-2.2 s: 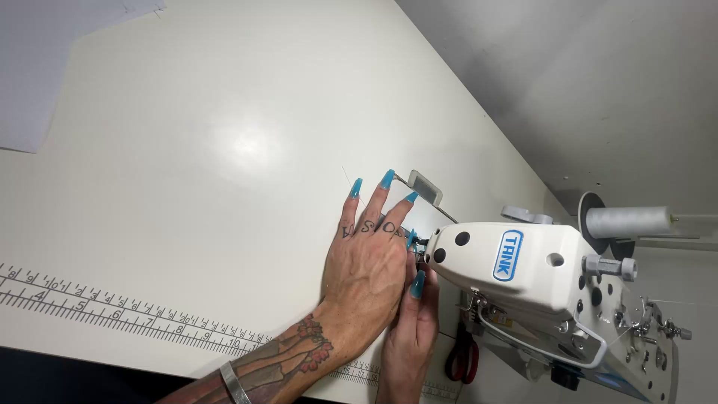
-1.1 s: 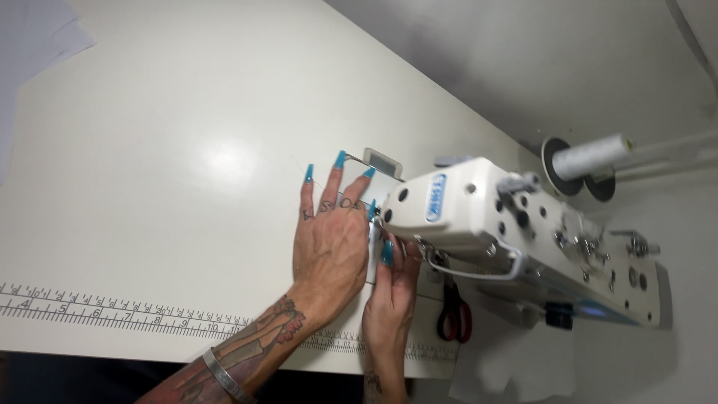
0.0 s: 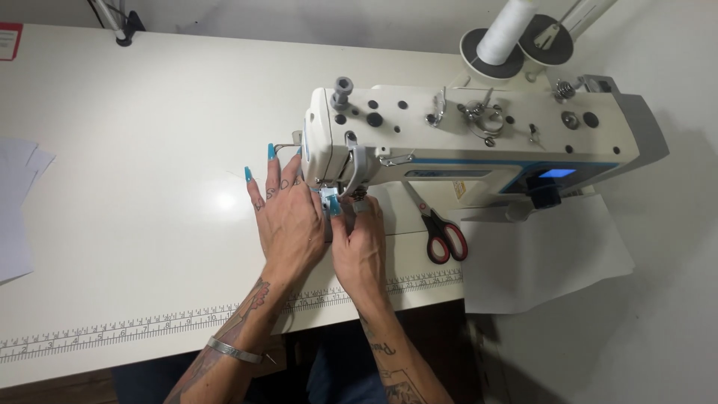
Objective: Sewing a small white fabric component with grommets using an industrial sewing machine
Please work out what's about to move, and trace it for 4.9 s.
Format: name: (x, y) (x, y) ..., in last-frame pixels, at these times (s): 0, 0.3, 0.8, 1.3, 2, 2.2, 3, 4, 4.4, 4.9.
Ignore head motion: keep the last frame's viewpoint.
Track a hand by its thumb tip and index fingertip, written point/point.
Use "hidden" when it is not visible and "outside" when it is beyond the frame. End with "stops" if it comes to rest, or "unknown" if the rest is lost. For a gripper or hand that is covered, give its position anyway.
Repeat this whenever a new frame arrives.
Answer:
left hand: (315, 193)/(316, 175) (313, 193)/(316, 183) (316, 193)/(313, 201) (316, 191)/(317, 204) (330, 212)/(318, 210) (319, 203)/(310, 198) (292, 233)/(297, 250) (209, 325)/(233, 341) (282, 267)/(282, 319) (293, 269)/(288, 320)
right hand: (338, 204)/(345, 199) (337, 208)/(353, 199) (349, 207)/(356, 195) (349, 211)/(353, 198) (353, 214)/(354, 201) (352, 214)/(353, 202) (359, 229)/(353, 221) (256, 346)/(239, 305) (321, 282)/(305, 277) (335, 276)/(315, 283)

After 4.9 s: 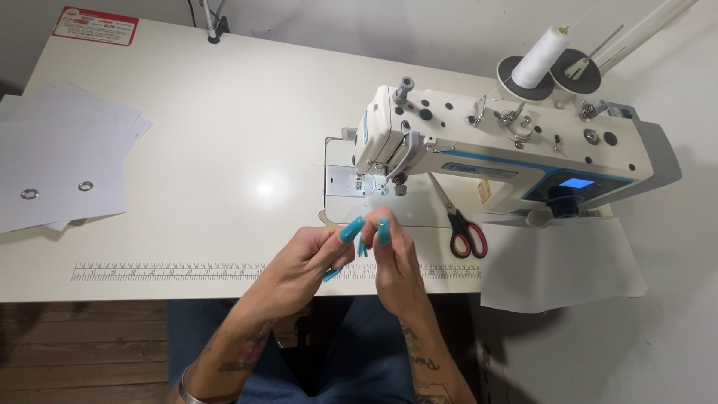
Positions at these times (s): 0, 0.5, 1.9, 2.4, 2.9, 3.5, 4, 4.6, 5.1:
left hand: (351, 225)/(342, 266) (322, 211)/(347, 235) (310, 191)/(318, 213) (333, 175)/(341, 184) (328, 172)/(333, 170) (335, 176)/(336, 172) (321, 170)/(329, 165) stops
right hand: (387, 232)/(363, 244) (366, 233)/(364, 250) (317, 257)/(325, 268) (367, 242)/(369, 227) (357, 189)/(355, 175) (356, 196)/(359, 181) (360, 199)/(361, 182) stops

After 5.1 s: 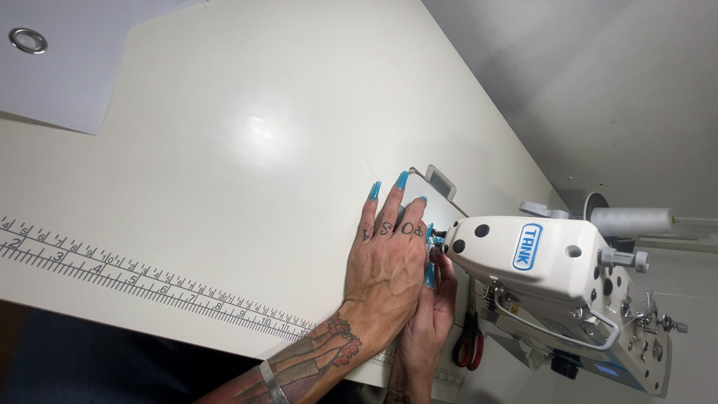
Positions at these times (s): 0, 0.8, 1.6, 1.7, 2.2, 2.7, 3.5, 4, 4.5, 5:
left hand: (419, 233)/(423, 225) (419, 239)/(422, 234) (421, 243)/(422, 241) (422, 241)/(422, 232) (420, 244)/(421, 233) (424, 240)/(421, 229) (422, 241)/(421, 230) (419, 243)/(422, 232) (425, 246)/(427, 226) (432, 250)/(430, 229)
right hand: (430, 280)/(437, 253) (431, 280)/(437, 254) (430, 282)/(440, 255) (431, 281)/(438, 255) (432, 279)/(437, 254) (431, 280)/(437, 255) (429, 283)/(438, 255) (429, 283)/(438, 255) (435, 280)/(438, 255) (447, 283)/(446, 258)

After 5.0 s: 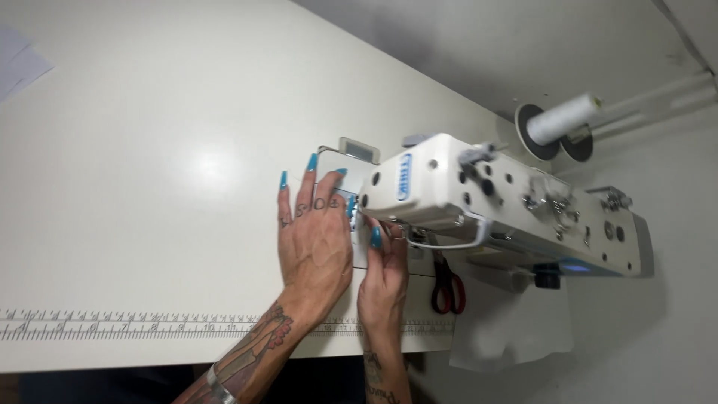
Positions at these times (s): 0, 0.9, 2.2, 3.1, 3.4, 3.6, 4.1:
left hand: (346, 213)/(348, 195) (362, 216)/(352, 219) (361, 220)/(351, 224) (358, 221)/(348, 228) (362, 221)/(349, 224) (362, 219)/(352, 227) (366, 218)/(359, 225)
right hand: (375, 239)/(373, 217) (407, 253)/(402, 232) (408, 253)/(403, 234) (413, 256)/(407, 241) (414, 255)/(404, 240) (411, 254)/(404, 235) (406, 253)/(404, 233)

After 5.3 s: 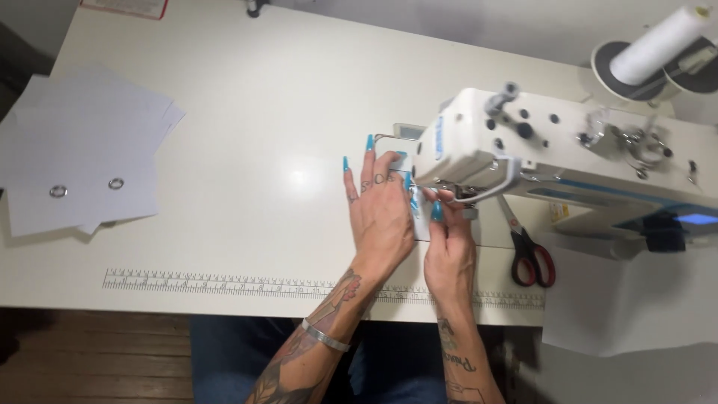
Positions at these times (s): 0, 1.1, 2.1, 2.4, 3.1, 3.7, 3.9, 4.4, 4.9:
left hand: (415, 190)/(408, 189) (387, 189)/(391, 179) (419, 195)/(411, 175) (422, 188)/(421, 178) (409, 187)/(402, 199) (409, 185)/(402, 204) (419, 189)/(406, 202) (421, 191)/(417, 205) (416, 194)/(414, 193)
right hand: (436, 213)/(435, 188) (413, 212)/(416, 194) (440, 215)/(446, 198) (453, 212)/(456, 197) (458, 213)/(465, 197) (457, 213)/(462, 197) (455, 213)/(459, 199) (445, 213)/(447, 201) (453, 218)/(473, 196)

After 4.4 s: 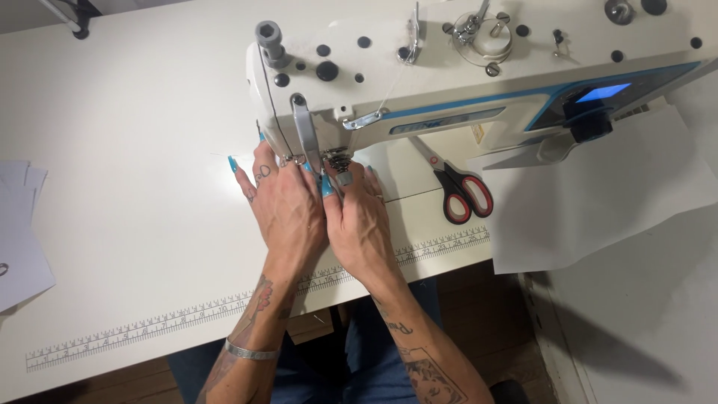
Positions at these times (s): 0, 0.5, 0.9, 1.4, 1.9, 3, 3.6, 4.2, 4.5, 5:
left hand: (307, 166)/(313, 181) (305, 171)/(307, 169) (301, 169)/(308, 164) (304, 167)/(310, 166) (305, 171)/(310, 181) (308, 175)/(303, 162) (311, 176)/(306, 178) (308, 173)/(308, 186) (303, 170)/(306, 167) (303, 170)/(309, 169)
right hand: (327, 184)/(334, 167) (347, 183)/(361, 152) (339, 193)/(357, 148) (354, 189)/(353, 174) (358, 187)/(355, 175) (369, 186)/(359, 175) (355, 183)/(358, 168) (346, 172)/(355, 169) (350, 175)/(362, 169) (332, 175)/(342, 162)

